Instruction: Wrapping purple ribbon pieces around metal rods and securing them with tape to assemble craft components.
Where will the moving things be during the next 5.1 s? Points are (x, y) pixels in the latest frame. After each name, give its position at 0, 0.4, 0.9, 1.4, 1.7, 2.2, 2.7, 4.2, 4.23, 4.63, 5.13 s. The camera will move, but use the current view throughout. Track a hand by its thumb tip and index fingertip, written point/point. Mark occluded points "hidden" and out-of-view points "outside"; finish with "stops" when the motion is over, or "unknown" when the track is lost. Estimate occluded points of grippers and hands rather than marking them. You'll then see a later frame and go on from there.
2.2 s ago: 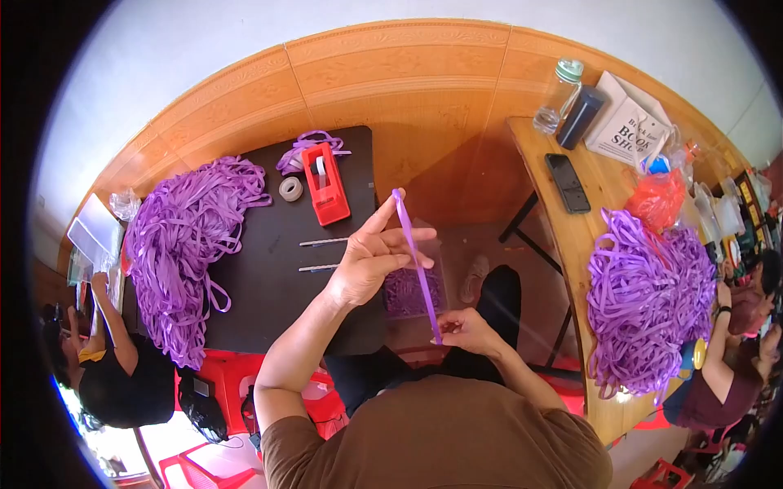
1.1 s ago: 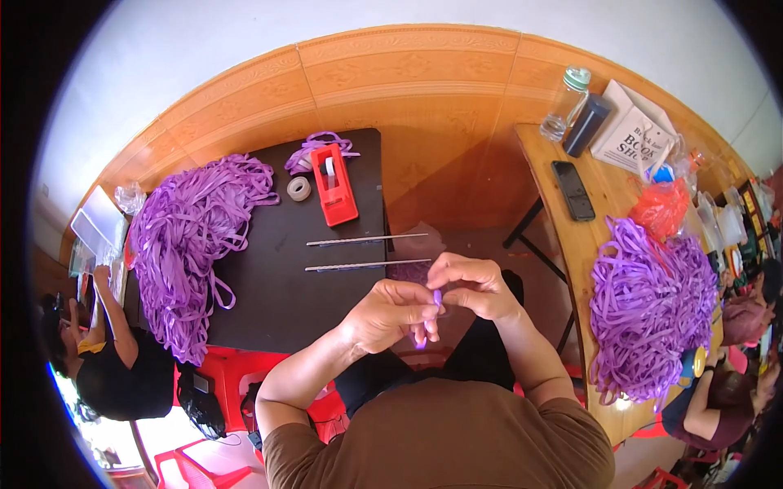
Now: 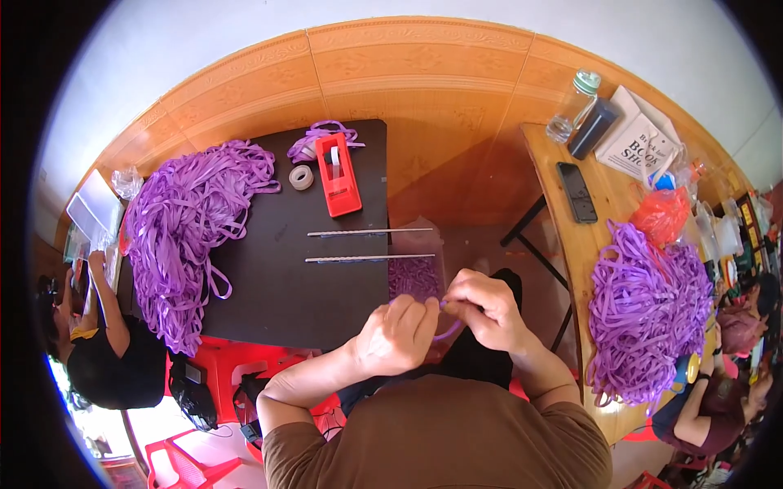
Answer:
purple ribbon loop: (449, 325) (435, 308) (429, 326) (436, 303) (443, 306) (443, 259) (416, 235) (411, 282) (410, 283) (413, 298) (412, 297)
left hand: (420, 319)/(429, 303) (433, 316)/(442, 311) (439, 316)/(435, 309) (428, 306)/(434, 306) (433, 318)/(439, 319) (440, 284)/(444, 283) (418, 257)/(421, 254) (414, 323)/(422, 321) (413, 323)/(420, 321) (412, 332)/(410, 328) (414, 338)/(417, 334)
right hand: (450, 308)/(450, 304) (450, 302)/(450, 296) (447, 312)/(445, 308) (452, 299)/(446, 288) (457, 278)/(455, 273) (448, 231)/(450, 230) (420, 207)/(414, 204) (416, 343)/(415, 342) (416, 344)/(414, 342) (413, 365)/(409, 363) (420, 362)/(415, 359)

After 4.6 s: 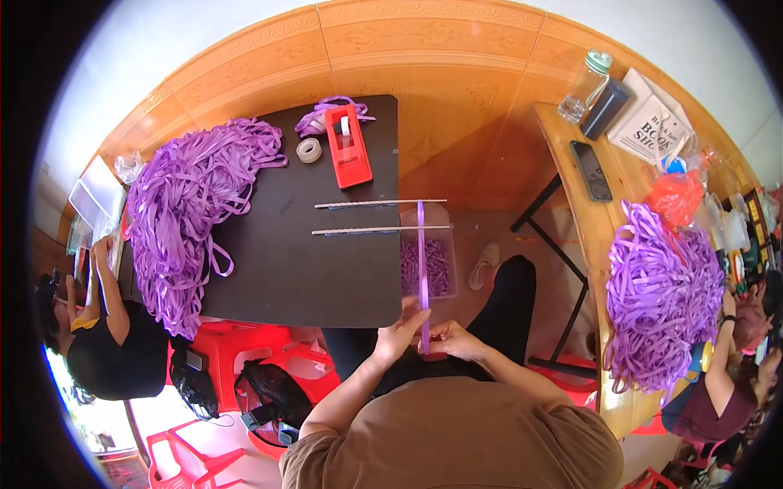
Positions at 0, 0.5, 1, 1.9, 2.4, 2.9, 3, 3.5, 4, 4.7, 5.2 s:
purple ribbon loop: (423, 276) (423, 274) (424, 276) (427, 273) (424, 184) (423, 204) (423, 208) (424, 224) (425, 239) (426, 242) (425, 202)
left hand: (422, 313)/(420, 309) (425, 317)/(428, 313) (426, 321)/(430, 319) (426, 328)/(431, 322) (432, 303)/(437, 286) (432, 238)/(420, 216) (428, 224)/(414, 204) (425, 249)/(434, 246) (425, 286)/(438, 289) (431, 301)/(436, 298) (437, 255)/(431, 240)
right hand: (423, 348)/(419, 346) (431, 345)/(425, 341) (435, 276)/(421, 262) (428, 284)/(422, 270) (422, 158)/(419, 168) (420, 199)/(414, 203) (420, 211)/(412, 213) (429, 275)/(423, 276) (442, 274)/(434, 263) (428, 267)/(419, 253) (418, 187)/(422, 194)

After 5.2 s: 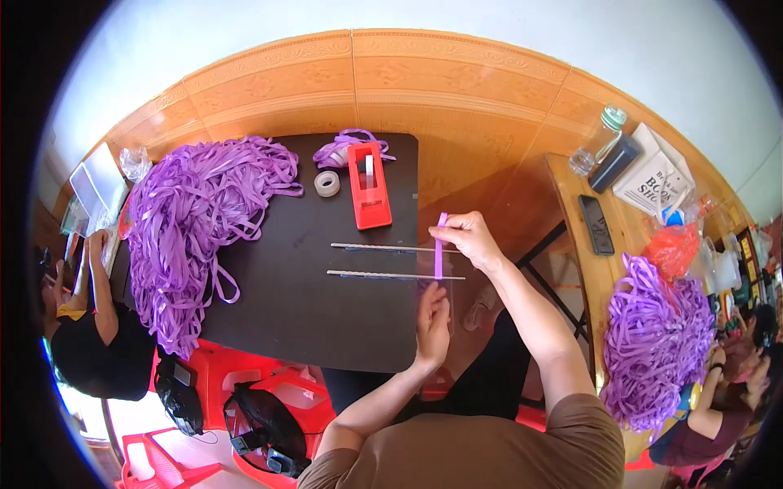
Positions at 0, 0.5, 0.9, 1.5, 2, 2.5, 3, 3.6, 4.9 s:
purple ribbon loop: (439, 249) (434, 266) stops
piece of clear tape: hidden hidden hidden hidden hidden hidden (374, 218) (421, 227) (434, 267)
left hand: (445, 302)/(439, 286) (436, 268)/(440, 260) (437, 279)/(441, 274) (427, 281)/(438, 276) (404, 261)/(443, 279) (406, 264)/(450, 279) (409, 271)/(448, 274) (410, 270)/(450, 281) (413, 273)/(448, 282)
right hand: (434, 235)/(436, 241) (434, 268)/(427, 270) (459, 293)/(453, 295) (474, 303)/(468, 306) (449, 251)/(444, 251) (374, 188)/(379, 196) (375, 224)/(378, 227) (429, 235)/(432, 241) (433, 271)/(450, 273)

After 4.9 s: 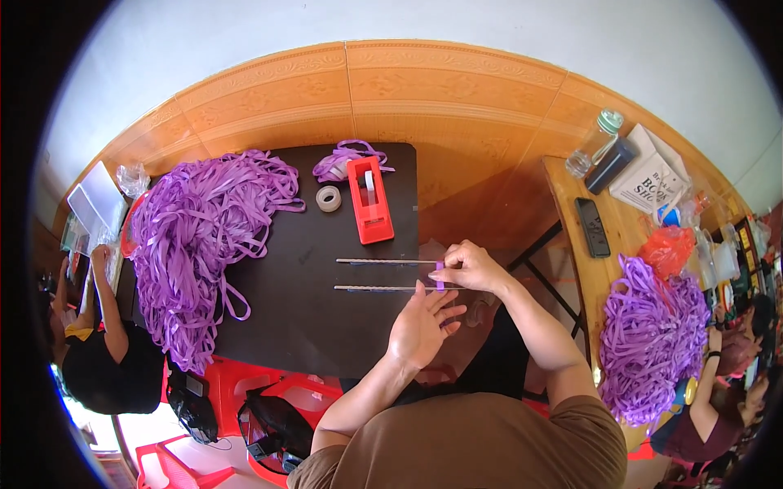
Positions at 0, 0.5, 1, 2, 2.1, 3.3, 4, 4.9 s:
left hand: (417, 284)/(451, 290) (427, 290)/(450, 289) (429, 295)/(447, 291) (428, 301)/(449, 291) (429, 301)/(449, 291) (434, 307)/(451, 290) (431, 305)/(449, 290) (440, 304)/(451, 288)
right hand: (436, 279)/(452, 280) (439, 278)/(453, 278) (434, 275)/(455, 275) (465, 270)/(448, 272) (466, 269)/(448, 272) (439, 280)/(434, 281) (427, 271)/(418, 269) (449, 269)/(456, 260)

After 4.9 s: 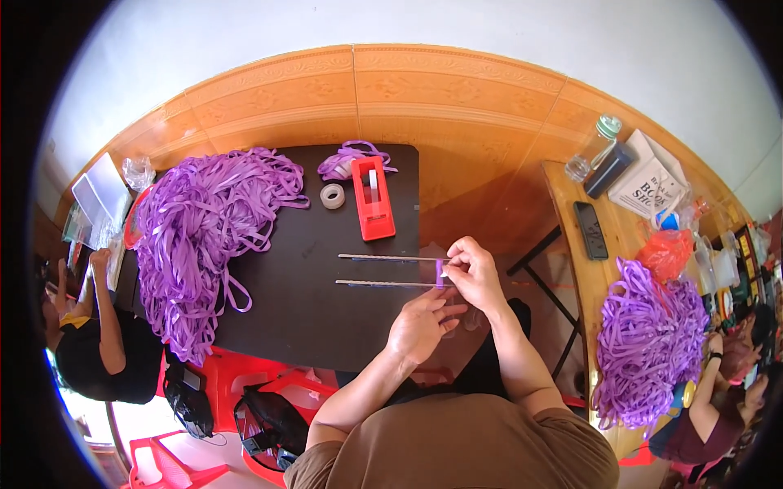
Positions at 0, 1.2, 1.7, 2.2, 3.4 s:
left hand: (438, 301)/(450, 286) (438, 301)/(451, 286) (443, 305)/(448, 284) (454, 303)/(458, 284) (304, 214)/(303, 205)
right hand: (448, 267)/(455, 258) (465, 249)/(443, 256) (438, 260)/(437, 255) (447, 259)/(448, 256) (447, 340)/(448, 333)

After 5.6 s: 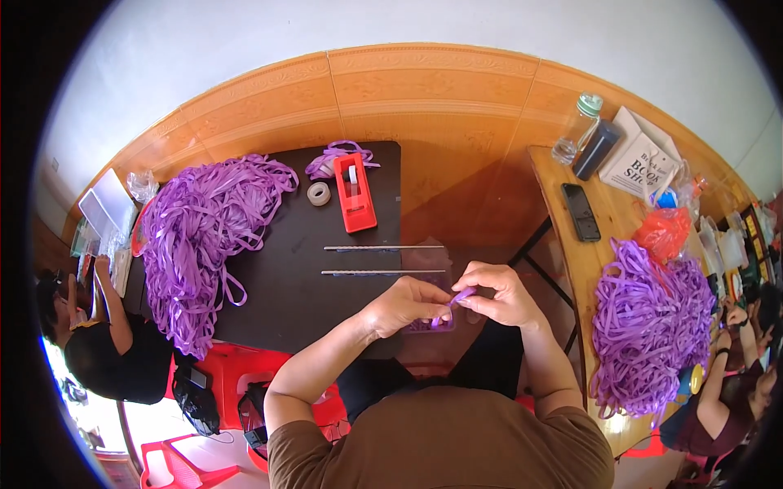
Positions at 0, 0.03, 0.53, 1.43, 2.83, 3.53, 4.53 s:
purple ribbon loop: (453, 303) (452, 303) (455, 295) (429, 272) (426, 312) stops
left hand: (447, 311)/(456, 300) (446, 313)/(454, 300) (458, 305)/(465, 302) (432, 291)/(438, 287) (422, 347)/(420, 342) (422, 347)/(424, 346) (423, 353)/(427, 352)
right hand: (467, 304)/(459, 292) (468, 303)/(459, 291) (467, 264)/(462, 256) (426, 266)/(423, 260) (420, 381)/(419, 381) (440, 352)/(436, 347) (433, 335)/(424, 320)

